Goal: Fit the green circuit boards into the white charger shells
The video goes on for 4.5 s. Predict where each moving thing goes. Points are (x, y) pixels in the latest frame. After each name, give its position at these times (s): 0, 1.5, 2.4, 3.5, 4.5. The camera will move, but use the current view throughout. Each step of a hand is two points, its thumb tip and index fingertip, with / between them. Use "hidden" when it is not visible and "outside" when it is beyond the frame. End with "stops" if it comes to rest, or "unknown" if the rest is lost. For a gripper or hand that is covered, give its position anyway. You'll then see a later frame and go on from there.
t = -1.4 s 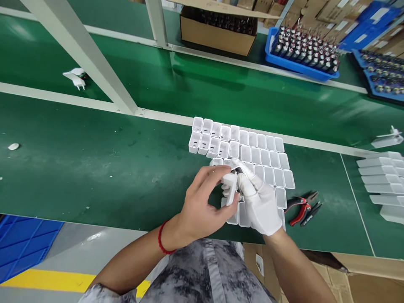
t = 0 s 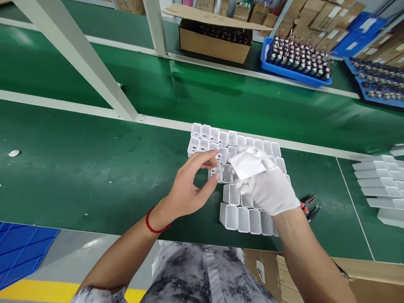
white charger shell: (248, 164) (401, 135) stops
white charger shell: (215, 172) (215, 173) (189, 176) (184, 170) (231, 187)
green circuit board with plug: (82, 91) (82, 91) (82, 91) (124, 76) (252, 194)
left hand: (218, 175)/(224, 157) (211, 183)/(215, 179) (193, 189)/(192, 165) (188, 184)/(184, 159) (232, 202)/(237, 171)
right hand: (251, 146)/(233, 153) (266, 122)/(278, 113) (243, 152)/(239, 143) (194, 112)/(206, 100) (258, 193)/(252, 188)

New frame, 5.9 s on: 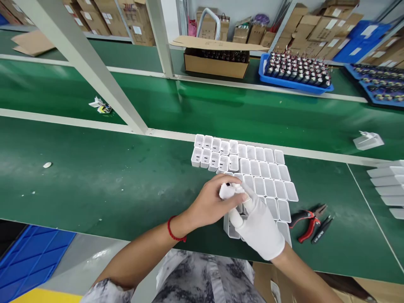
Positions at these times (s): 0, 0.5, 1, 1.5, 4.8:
white charger shell: (232, 197) (242, 184) (232, 185) (235, 187) (241, 124)
green circuit board with plug: (231, 191) (239, 186) (232, 188) (235, 188) (250, 119)
left hand: (245, 195)/(242, 183) (228, 192)/(233, 184) (244, 214)/(234, 195) (232, 199)/(231, 190) (213, 188)/(206, 157)
right hand: (232, 201)/(226, 178) (242, 188)/(232, 171) (237, 187)/(230, 173) (253, 178)/(226, 178) unknown

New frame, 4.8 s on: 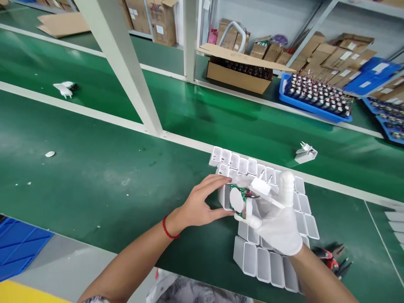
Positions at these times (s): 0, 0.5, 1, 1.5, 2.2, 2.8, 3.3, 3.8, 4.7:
white charger shell: (227, 197) (222, 196) (222, 196) (222, 197) (227, 198) (235, 192) (234, 192) (227, 186) (253, 138)
green circuit board with plug: hidden (224, 194) (224, 192) (225, 194) (225, 195) (234, 190) (233, 189) (226, 185) (255, 131)
left hand: (236, 214)/(234, 180) (235, 213)/(234, 180) (236, 214)/(235, 180) (235, 214)/(236, 181) (234, 216)/(234, 176) (237, 208)/(236, 194) (242, 210)/(234, 198) (234, 200)/(227, 190) (219, 184)/(222, 181)

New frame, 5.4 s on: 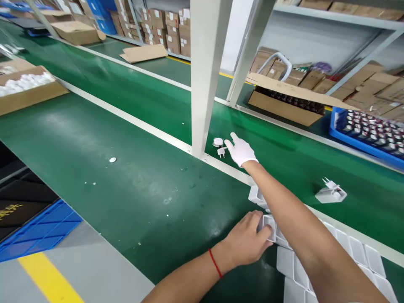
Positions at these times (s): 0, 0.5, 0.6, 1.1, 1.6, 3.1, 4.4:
white charger shell: (268, 227) (268, 228) (268, 224) (284, 254) (290, 269) (290, 273) (306, 270)
green circuit board with plug: (218, 144) (227, 147) (244, 159) (333, 285) outside hidden outside
left hand: (271, 243)/(267, 229) (273, 240)/(268, 215) (275, 239)/(266, 209) (301, 285)/(295, 237) outside/(311, 254) outside/(307, 258) outside/(297, 265)
right hand: (223, 142)/(228, 136) (229, 151)/(234, 144) (243, 160)/(250, 147) (330, 292)/(315, 251) outside/(329, 284) unknown

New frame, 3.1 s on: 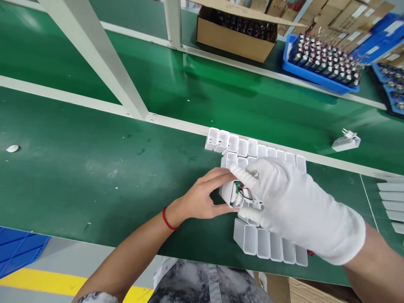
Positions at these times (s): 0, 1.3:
white charger shell: (230, 194) (239, 186)
left hand: (239, 211)/(241, 176) (250, 211)/(229, 184)

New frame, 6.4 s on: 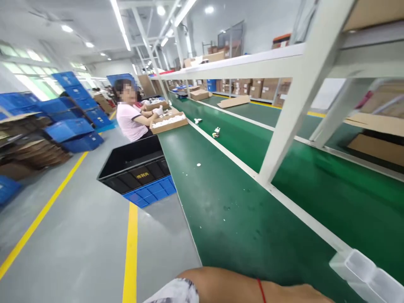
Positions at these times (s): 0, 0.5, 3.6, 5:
white charger shell: outside outside (261, 268) (248, 230)

